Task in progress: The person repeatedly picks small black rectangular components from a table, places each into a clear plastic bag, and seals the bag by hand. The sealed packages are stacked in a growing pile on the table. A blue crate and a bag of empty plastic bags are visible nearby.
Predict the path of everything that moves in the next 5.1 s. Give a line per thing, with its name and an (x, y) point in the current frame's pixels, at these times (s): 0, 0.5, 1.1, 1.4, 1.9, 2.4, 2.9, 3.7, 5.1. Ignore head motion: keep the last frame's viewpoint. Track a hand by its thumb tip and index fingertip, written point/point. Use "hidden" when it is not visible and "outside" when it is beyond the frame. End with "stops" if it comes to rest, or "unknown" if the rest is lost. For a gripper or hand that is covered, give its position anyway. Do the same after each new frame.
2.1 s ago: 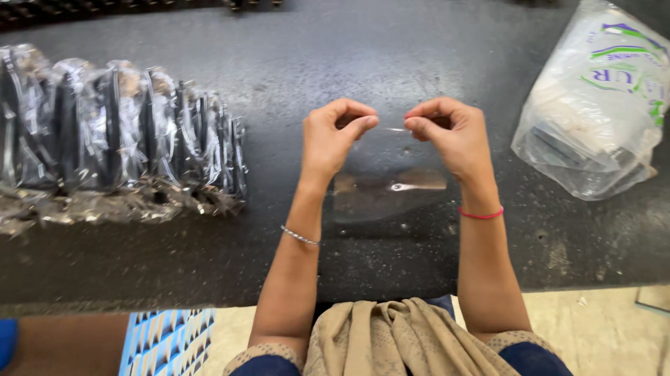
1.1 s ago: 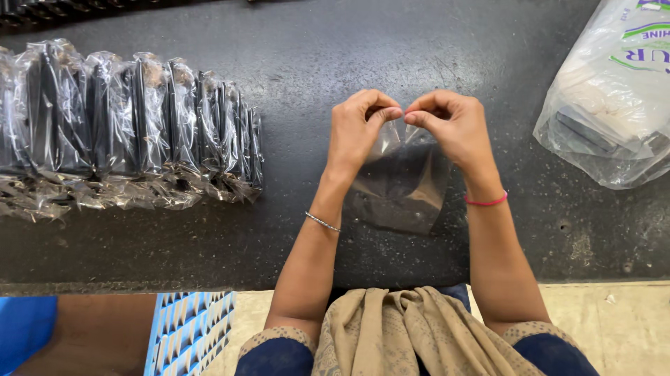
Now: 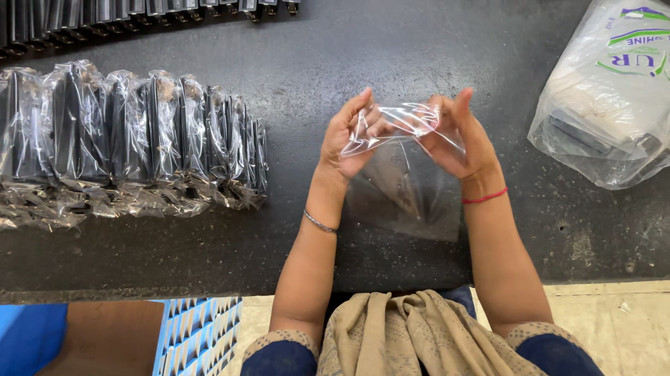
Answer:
clear plastic bag: (404, 172) (382, 182) (472, 90) (435, 90) (402, 86) (336, 76) (331, 51) (334, 49) (341, 70)
black rectangular component: hidden hidden hidden hidden hidden outside outside outside (419, 157)
black rectangular component: hidden hidden hidden hidden hidden outside outside outside (434, 91)
black rectangular component: hidden hidden hidden hidden hidden outside outside outside (463, 89)
left hand: (362, 89)/(353, 115) (403, 111)/(407, 132) (442, 150)/(441, 162) (398, 101)/(374, 94) (432, 140)/(408, 86) (330, 106)/(332, 76) (341, 93)/(344, 62) (341, 96)/(348, 68) (337, 101)/(356, 75)
right hand: (467, 89)/(436, 123) (424, 167)/(408, 151) (434, 101)/(499, 40) (424, 101)/(455, 49) (408, 101)/(408, 67) (405, 108)/(392, 89) outside outside (433, 164)/(435, 173)

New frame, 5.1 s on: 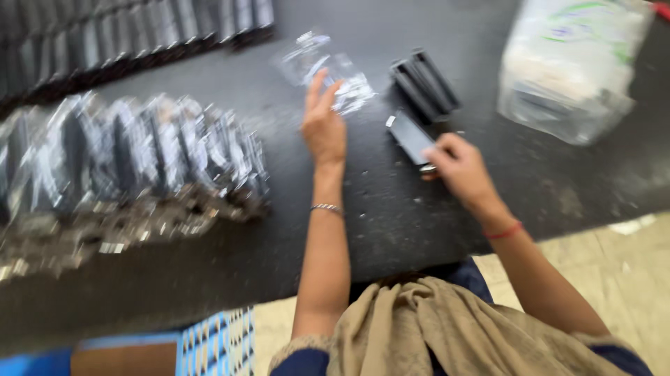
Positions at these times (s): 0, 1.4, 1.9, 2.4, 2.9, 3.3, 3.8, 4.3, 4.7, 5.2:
clear plastic bag: (327, 75) (337, 78) (320, 111) (334, 113) (352, 142) (358, 136) (358, 133) (349, 115) (353, 89) (349, 122)
black rectangular component: (412, 141) (340, 73) (327, 110) (336, 123) (345, 149) (353, 147) (353, 136) (352, 116) (362, 101) (350, 126)
left hand: (326, 105)/(341, 79) (376, 101)/(364, 108) (365, 99)/(369, 97) (336, 117)/(335, 108) (351, 121)/(343, 123) (326, 94)/(276, 97) (337, 102)/(331, 110) (325, 83)/(328, 88) (310, 82)/(278, 71) (335, 97)/(328, 98)
right hand: (425, 149)/(428, 157) (368, 95)/(365, 90) (369, 120)/(359, 123) (367, 125)/(353, 125) (389, 81)/(382, 76) (396, 75)/(390, 71) (377, 95)/(374, 95) (370, 101)/(359, 95) (378, 88)/(372, 82) (360, 111)/(352, 104)

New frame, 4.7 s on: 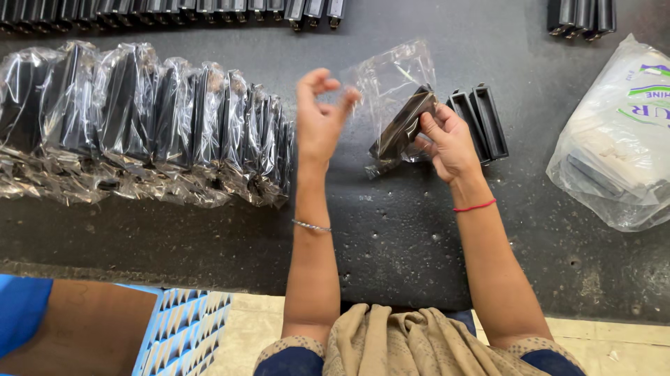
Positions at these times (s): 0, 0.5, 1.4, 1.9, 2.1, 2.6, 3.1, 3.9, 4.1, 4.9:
clear plastic bag: (398, 110) (385, 143) (392, 150) (393, 144) (388, 142) (410, 146) (409, 141) (396, 126) (393, 122) (417, 135)
black rectangular component: (403, 125) (384, 148) (391, 151) (391, 149) (387, 147) (405, 151) (406, 146) (395, 128) (392, 123) (414, 141)
left hand: (357, 94)/(328, 72) (378, 113)/(370, 112) (393, 122)/(382, 106) (403, 122)/(404, 102) (395, 116)/(386, 102) (417, 133)/(403, 111) (412, 125)/(410, 111) (464, 106)/(458, 87) (406, 115)/(405, 94) (416, 128)/(415, 109)
right hand: (423, 115)/(419, 106) (398, 133)/(392, 123) (399, 134)/(392, 122) (405, 133)/(402, 119) (418, 121)/(422, 103) (430, 113)/(437, 103) (449, 107)/(437, 100) (386, 112)/(382, 92) (392, 114)/(386, 101) (434, 118)/(420, 107)

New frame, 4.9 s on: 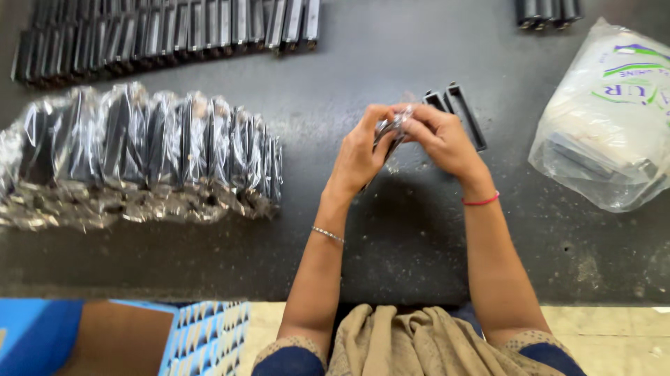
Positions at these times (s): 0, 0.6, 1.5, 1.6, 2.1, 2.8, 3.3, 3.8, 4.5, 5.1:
clear plastic bag: (387, 138) (402, 135) (407, 135) (406, 133) (401, 133) (399, 133) (402, 139) (406, 138) (398, 114) (41, 77)
black rectangular component: (385, 144) (399, 141) (404, 142) (403, 141) (401, 140) (397, 140) (400, 144) (402, 145) (397, 119) (41, 77)
left hand: (391, 132)/(387, 115) (399, 133)/(402, 113) (401, 133)/(410, 115) (399, 133)/(411, 116) (404, 133)/(400, 110) (402, 128)/(402, 111) (405, 137)/(406, 113) (407, 137)/(403, 113) (409, 109)/(390, 85) (83, 94)/(8, 78)
right hand: (406, 121)/(394, 112) (416, 113)/(410, 109) (420, 118)/(414, 114) (416, 124)/(411, 114) (414, 119)/(412, 116) (430, 111)/(415, 108) (420, 120)/(411, 111) (417, 116)/(411, 112) (413, 103)/(406, 96) (365, 126)/(358, 120)

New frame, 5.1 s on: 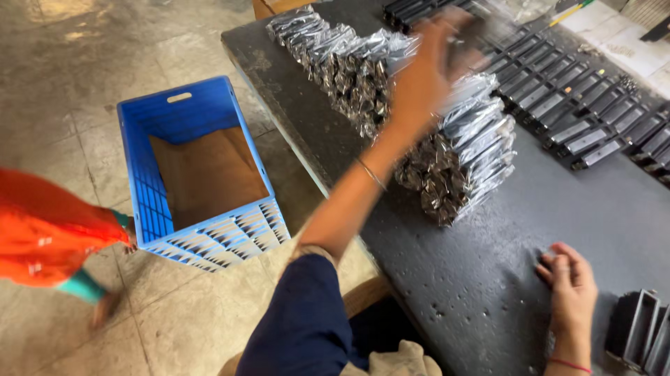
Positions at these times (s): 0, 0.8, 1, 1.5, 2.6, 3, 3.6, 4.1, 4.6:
clear plastic bag: (469, 37) (309, 23) (311, 35) (315, 31) hidden hidden hidden hidden hidden
black rectangular component: (469, 37) (309, 23) (311, 35) (315, 31) hidden hidden hidden hidden hidden
clear plastic bag: hidden hidden hidden hidden hidden hidden hidden outside (598, 260)
left hand: (470, 63)/(455, 22) (327, 6)/(312, 10) (331, 11)/(324, 20) (337, 11)/(311, 4) (557, 256)/(566, 242) (561, 261)/(571, 248) (558, 264)/(569, 254) (610, 310)/(623, 278) (596, 250)/(599, 247)
right hand: (565, 256)/(560, 246) (545, 255)/(537, 251) (543, 253)/(535, 251) (540, 254)/(533, 252) outside outside outside outside outside

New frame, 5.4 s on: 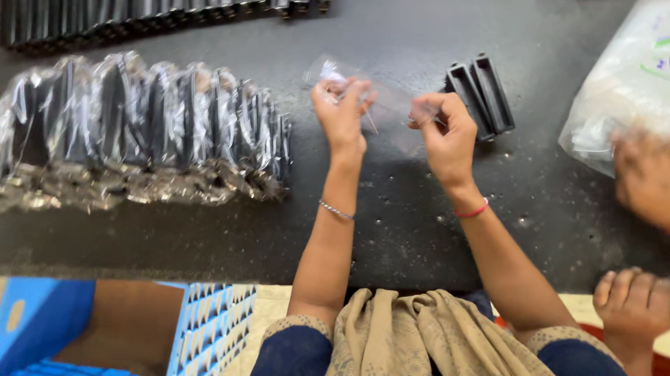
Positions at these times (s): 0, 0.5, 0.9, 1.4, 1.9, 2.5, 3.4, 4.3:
clear plastic bag: (368, 104) (399, 146) (382, 151) (411, 172) (405, 176) (395, 161) (394, 143) (439, 119)
left hand: (357, 85)/(337, 80) (374, 81)/(338, 42) (407, 102)/(405, 95) (420, 100)/(418, 104) (396, 97)/(398, 108) (374, 79)/(383, 95) (392, 86)/(391, 96) (426, 120)/(431, 116)
right hand: (411, 111)/(416, 100) (426, 104)/(424, 104) (419, 114)/(419, 109) (434, 100)/(434, 110) (418, 107)/(416, 112) (414, 98)/(406, 97) (479, 86)/(466, 98) (400, 127)/(408, 82)

